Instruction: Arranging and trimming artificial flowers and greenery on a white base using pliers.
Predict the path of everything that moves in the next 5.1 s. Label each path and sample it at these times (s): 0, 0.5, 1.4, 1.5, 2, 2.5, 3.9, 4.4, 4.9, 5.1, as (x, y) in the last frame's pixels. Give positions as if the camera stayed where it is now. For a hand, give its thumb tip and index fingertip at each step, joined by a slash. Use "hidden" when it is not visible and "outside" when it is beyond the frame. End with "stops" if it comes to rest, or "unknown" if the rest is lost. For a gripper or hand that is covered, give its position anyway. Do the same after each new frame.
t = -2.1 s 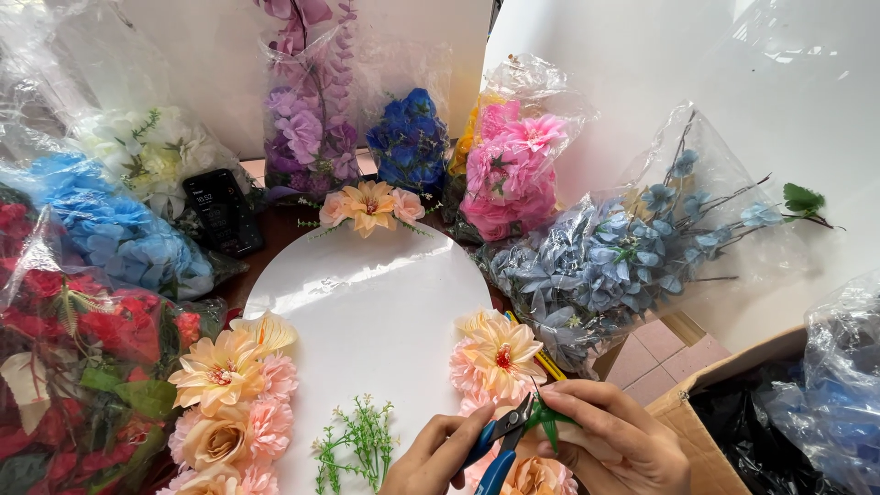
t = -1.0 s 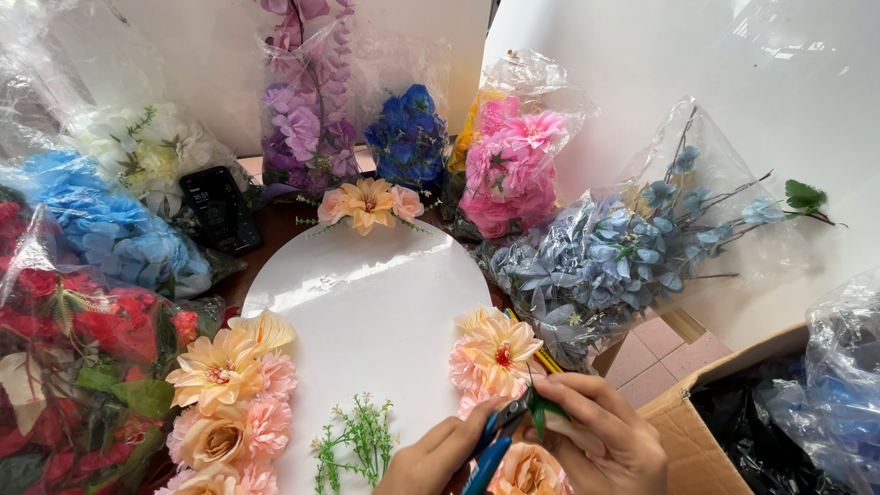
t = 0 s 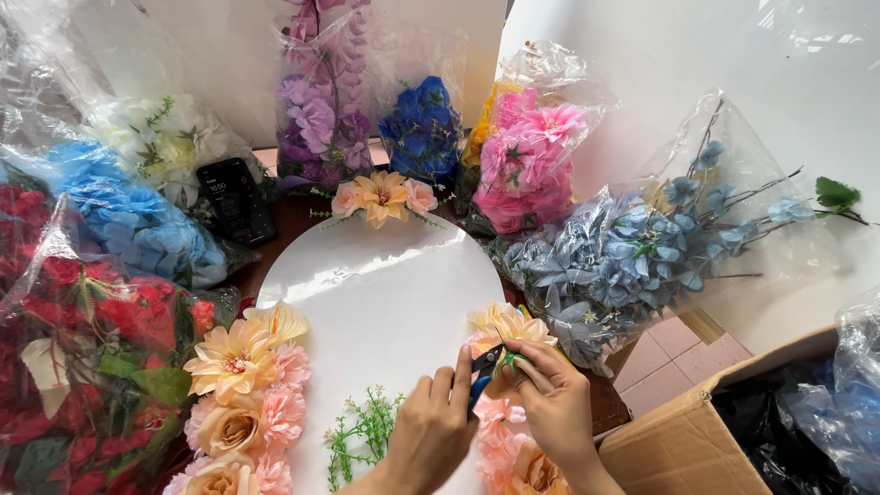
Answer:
blue-handled cutting pliers: (476, 377) (432, 346) (469, 366) (538, 375) (717, 402) (478, 315) (510, 321) (511, 367) (504, 374) (503, 374)
peach artificial rose: (520, 370) (506, 389) (513, 373) (510, 377) (491, 404) (509, 375) (546, 366) (536, 368) (529, 371) (529, 371)
left hand: (460, 406)/(467, 349) (440, 375)/(434, 319) (474, 399)/(467, 333) (540, 411)/(535, 328) (699, 402)/(725, 367) (508, 334)/(492, 322) (521, 344)/(517, 316) (522, 402)/(511, 335) (505, 402)/(515, 347) (504, 404)/(516, 349)
right hand: (510, 372)/(505, 343) (510, 377)/(503, 348) (510, 367)/(510, 337) (498, 379)/(501, 353) (494, 382)/(548, 341) (521, 375)/(523, 339) (532, 365)/(539, 333) (543, 364)/(548, 328) stops

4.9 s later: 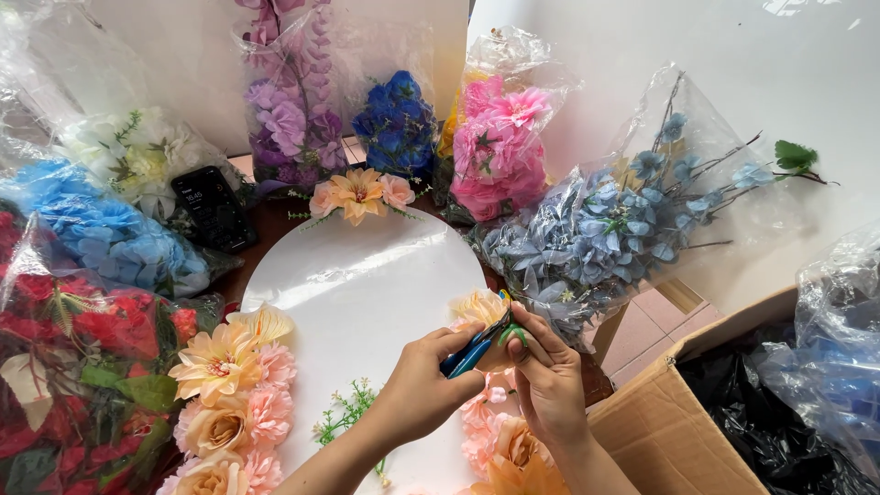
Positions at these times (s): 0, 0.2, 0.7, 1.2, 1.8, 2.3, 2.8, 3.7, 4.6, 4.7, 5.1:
blue-handled cutting pliers: (473, 351) (471, 351) (474, 353) (475, 348) (555, 337) (460, 342) (413, 344) (398, 356) (355, 345) stops
peach artificial rose: (503, 348) (503, 348) (505, 350) (501, 348) (491, 350) (483, 352) (554, 368) (516, 389) (522, 378) (524, 378) (537, 388)
green sprig with white buds: (341, 417) (341, 417) (341, 417) (341, 417) (341, 417) (341, 417) (341, 417) (341, 417) (330, 421) (332, 420) (356, 374)
left hand: (474, 377)/(485, 325) (474, 379)/(486, 326) (475, 382)/(493, 343) (471, 376)/(488, 329) (532, 341)/(547, 297) (670, 349)/(673, 329) (407, 365)/(406, 331) (416, 379)/(407, 344) (303, 434)/(319, 433) (300, 435)/(318, 433) (349, 369)/(363, 346)
right hand: (513, 344)/(518, 309) (512, 344)/(519, 310) (507, 345)/(515, 313) (508, 345)/(516, 312) (512, 347)/(507, 315) (491, 348)/(489, 320) (539, 351)/(523, 353) (516, 388)/(497, 367) (521, 373)/(515, 356) (520, 376)/(513, 354) (535, 383)/(517, 363)

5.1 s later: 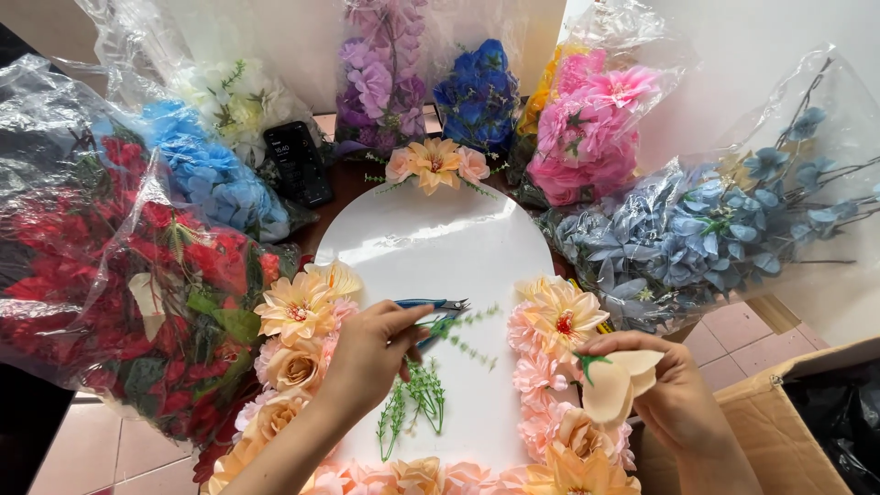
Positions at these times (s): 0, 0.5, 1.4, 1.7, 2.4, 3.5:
peach artificial rose: (615, 382) (544, 415) (544, 417) (569, 411) (579, 404) (526, 436)
green sprig with white buds: (457, 337) (450, 356) (536, 383) (563, 386) (573, 389) (548, 403)
left hand: (420, 333)/(435, 313) (491, 344)/(497, 348) (497, 357)/(514, 346) (502, 367)/(515, 357) (504, 368)/(514, 356) (522, 378)/(530, 370)
right hand: (616, 377)/(594, 353) (556, 416)/(530, 383) (563, 411)/(531, 386) (559, 393)/(540, 377) (567, 403)/(564, 371) (526, 443)/(513, 410)

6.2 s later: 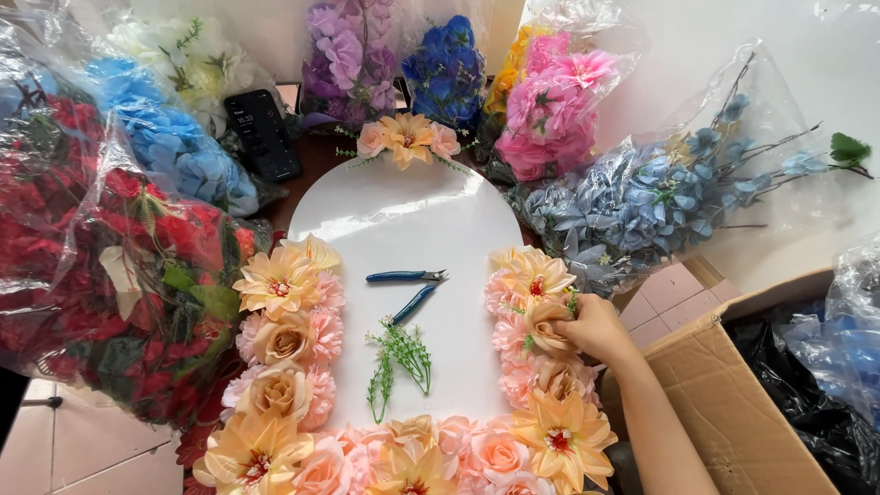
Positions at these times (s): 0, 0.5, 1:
green sprig with white buds: (572, 302) (580, 321) (589, 344)
right hand: (553, 330)/(560, 321) (548, 336)/(570, 329) (592, 307)/(590, 302)

